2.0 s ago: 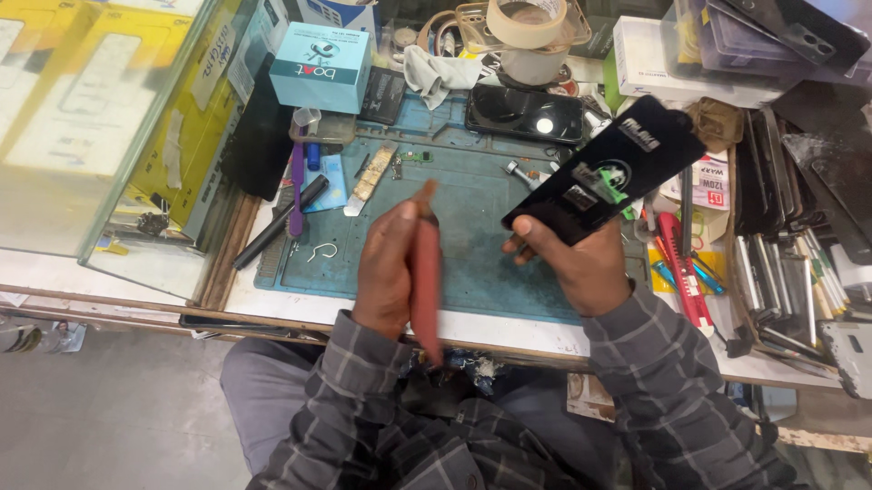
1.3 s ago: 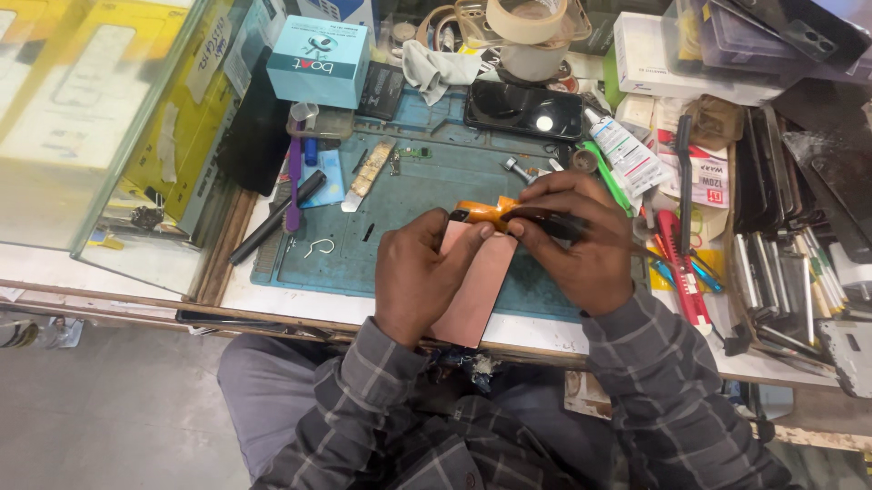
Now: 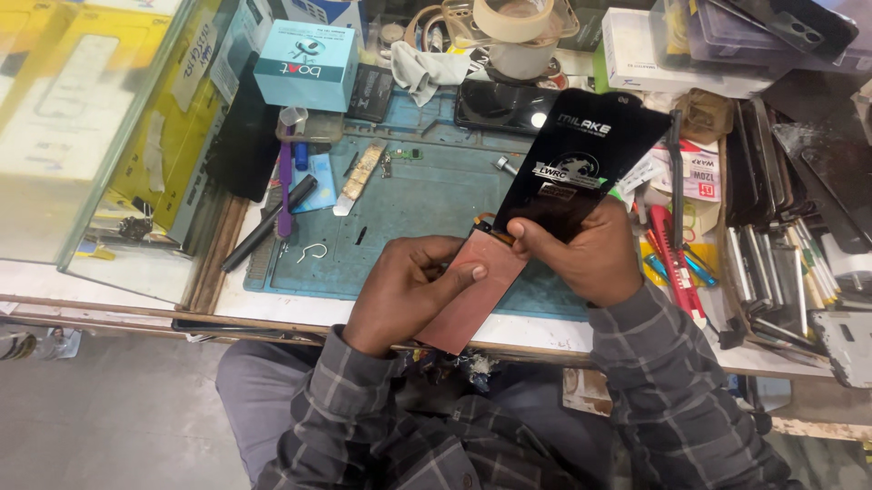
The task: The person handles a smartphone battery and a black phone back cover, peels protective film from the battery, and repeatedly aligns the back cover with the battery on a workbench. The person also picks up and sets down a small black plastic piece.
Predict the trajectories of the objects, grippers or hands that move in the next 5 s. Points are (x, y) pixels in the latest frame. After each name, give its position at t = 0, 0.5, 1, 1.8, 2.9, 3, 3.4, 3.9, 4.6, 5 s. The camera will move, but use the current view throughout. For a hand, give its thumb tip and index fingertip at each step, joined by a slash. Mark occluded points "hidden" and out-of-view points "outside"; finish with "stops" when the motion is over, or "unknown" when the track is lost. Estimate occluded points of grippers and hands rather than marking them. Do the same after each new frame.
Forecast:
black phone screen panel with copper back: (470, 289) (485, 262) (497, 244) (462, 220) hidden hidden (400, 253) (441, 248) stops
black Milake printed sheet: (579, 166) (585, 235) (668, 282) (607, 328) hidden hidden (474, 179) (520, 241) (542, 263) (533, 267)
left hand: (482, 269)/(485, 259) (492, 270)/(489, 246) (496, 264)/(504, 236) (461, 245)/(490, 212) (447, 241)/(437, 239) (442, 241)/(433, 240) (394, 262)/(394, 251) (435, 248)/(436, 245) stops
right hand: (518, 226)/(519, 226) (527, 239)/(533, 222) (544, 247)/(558, 231) (533, 275)/(528, 255) unknown

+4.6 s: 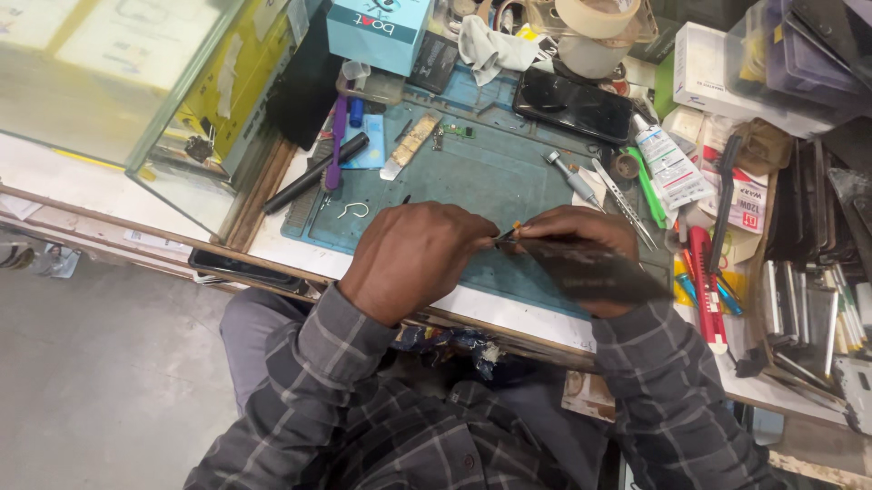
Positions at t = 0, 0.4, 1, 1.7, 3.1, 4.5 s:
black phone screen panel with copper back: (493, 240) (491, 243) (492, 254) (440, 227) (441, 228) (447, 219)
black Milake printed sheet: (593, 271) (578, 276) (605, 202) (557, 182) (476, 175) (476, 175)
left hand: (484, 240)/(490, 234) (485, 239)/(487, 234) (488, 261)/(487, 248) (462, 269)/(479, 255) (470, 265)/(482, 254) (471, 280)/(476, 274)
right hand: (533, 263)/(528, 234) (526, 254)/(517, 231) (549, 222)/(573, 178) (542, 233)/(565, 169) (505, 259)/(507, 250) (543, 237)/(540, 227)

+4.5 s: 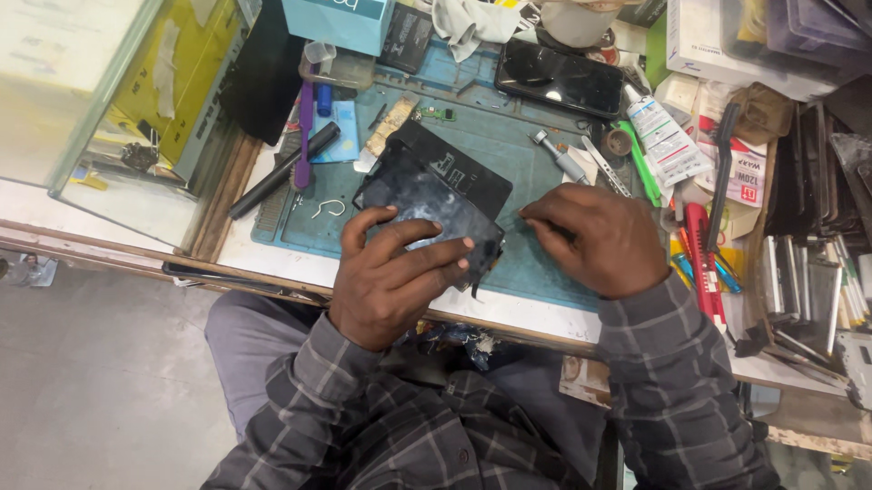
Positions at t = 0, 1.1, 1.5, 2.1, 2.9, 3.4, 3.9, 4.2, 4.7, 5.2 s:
black phone screen panel with copper back: (428, 211) (517, 153) (512, 154) (515, 155) (513, 159) (493, 153) (402, 109) (463, 126) (370, 126) (387, 128)
black Milake printed sheet: (456, 169) (456, 169) (456, 169) (456, 169) (456, 169) (456, 169) (464, 211) (514, 203) (472, 187) (472, 187)
small black plastic piece: hidden hidden hidden hidden hidden hidden hidden hidden (529, 220) (525, 189)
left hand: (456, 275)/(461, 269) (494, 247)/(479, 241) (483, 238)/(476, 247) (464, 227)/(470, 232) (461, 222)/(465, 231) (453, 217)/(454, 212) (406, 197)/(398, 186) (453, 198)/(442, 178) (397, 202)/(380, 187) (410, 208)/(391, 190)
right hand: (532, 225)/(528, 214) (528, 211)/(531, 204) (523, 215)/(525, 204) (528, 210)/(527, 200) (529, 210)/(520, 195) (554, 187)/(530, 189) (472, 236)/(490, 170) (515, 230)/(537, 153) (525, 235)/(521, 218) (524, 198)/(525, 186)

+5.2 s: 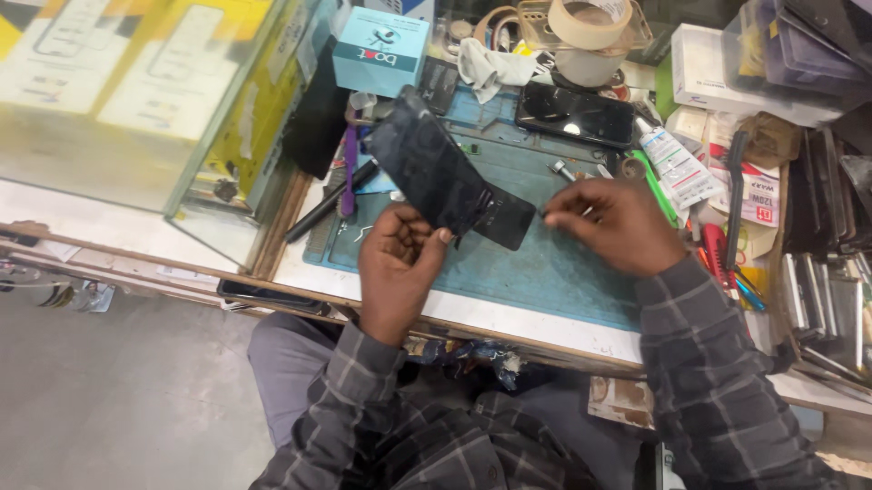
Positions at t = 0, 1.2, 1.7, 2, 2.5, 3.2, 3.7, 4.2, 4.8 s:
black phone screen panel with copper back: (428, 163) (407, 158) (417, 170) (446, 171) (497, 193) (480, 191) (477, 196) (479, 200) (491, 199)
black Milake printed sheet: (501, 215) (496, 219) (506, 188) (540, 148) (542, 193) (593, 110) (588, 123) (595, 121) (603, 140)
small black plastic piece: (548, 214) (198, 72) stops
left hand: (447, 231)/(431, 216) (434, 222)/(413, 204) (451, 230)/(424, 193) (465, 237)/(454, 206) (478, 233)/(467, 234) (464, 204)/(470, 171) (461, 200)/(466, 161) (489, 204)/(471, 171) (499, 207)/(478, 173)
right hand: (548, 220)/(548, 210) (488, 193)/(502, 162) (512, 198)/(528, 166) (550, 171)/(543, 140) (524, 209)/(532, 206) (567, 160)/(594, 109) (548, 169)/(544, 157) (539, 179)/(540, 166) (549, 187)/(547, 173)

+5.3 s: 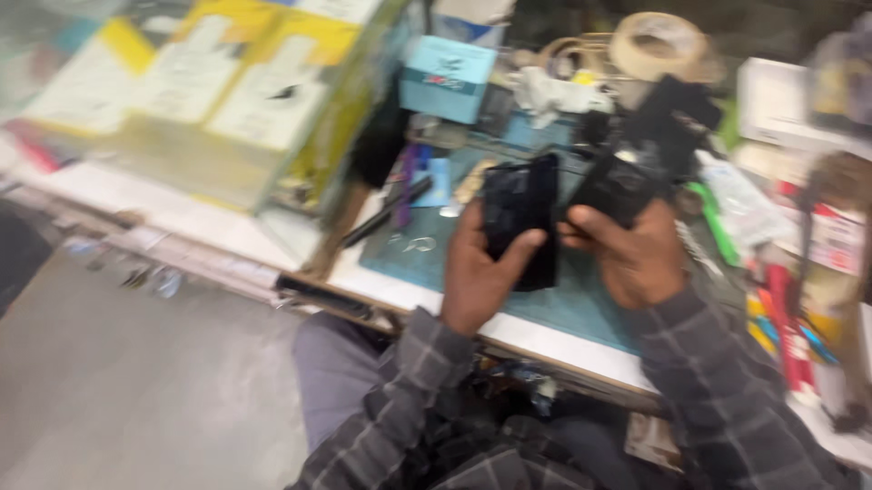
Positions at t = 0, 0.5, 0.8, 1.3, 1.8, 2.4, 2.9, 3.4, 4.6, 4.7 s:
black phone screen panel with copper back: (522, 222) (513, 224) (515, 225) (509, 221) (511, 223) (512, 223) (512, 222) (507, 223) stops
black Milake printed sheet: (643, 152) (637, 154) (637, 156) (635, 160) (632, 161) (635, 161) (630, 164) (620, 167) stops
left hand: (540, 234)/(518, 195) (533, 236)/(506, 188) (535, 235)/(508, 190) (531, 229)/(511, 199) (531, 232)/(508, 191) (533, 233)/(512, 191) (530, 230)/(506, 188) (525, 226)/(505, 197) stops
right hand: (581, 211)/(583, 201) (571, 213)/(572, 206) (566, 216)/(569, 208) (562, 220)/(564, 213) (559, 221)/(562, 214) (559, 220)/(565, 213) (555, 223)/(560, 214) (549, 229)/(555, 222) stops

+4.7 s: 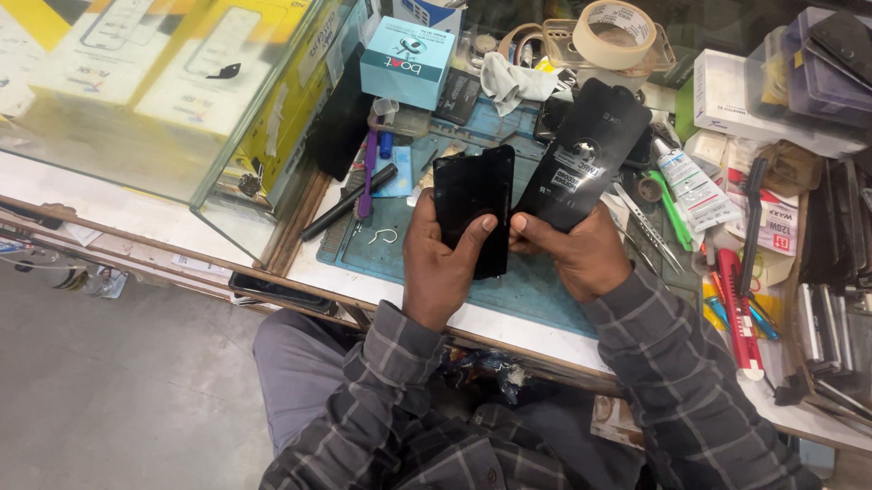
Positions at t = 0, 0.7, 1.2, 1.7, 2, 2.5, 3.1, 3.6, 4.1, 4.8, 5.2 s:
black phone screen panel with copper back: (473, 212) (480, 223) (473, 220) (468, 220) (445, 204) (467, 216) (470, 220) (469, 220) stops
black Milake printed sheet: (583, 157) (586, 154) (578, 157) (570, 162) (549, 174) (580, 159) (581, 158) (588, 157) (575, 159) (564, 165) (565, 166)
left hand: (493, 217)/(471, 189) (493, 209)/(498, 213) (485, 204)/(488, 208) (480, 203)/(483, 201) (447, 182)/(452, 183) (478, 201)/(485, 203) (484, 206)/(487, 207) (487, 208)/(487, 204) (480, 206)/(483, 206) (476, 201)/(478, 201) (473, 200)/(479, 200)
right hand: (521, 219)/(522, 214) (527, 219)/(526, 213) (518, 222)/(520, 215) (516, 227)/(518, 218) (503, 242)/(504, 236) (529, 214)/(522, 212) (525, 216)/(520, 212) (520, 217)/(522, 209) (517, 221)/(516, 215) (512, 226)/(511, 223) (509, 231)/(511, 223)

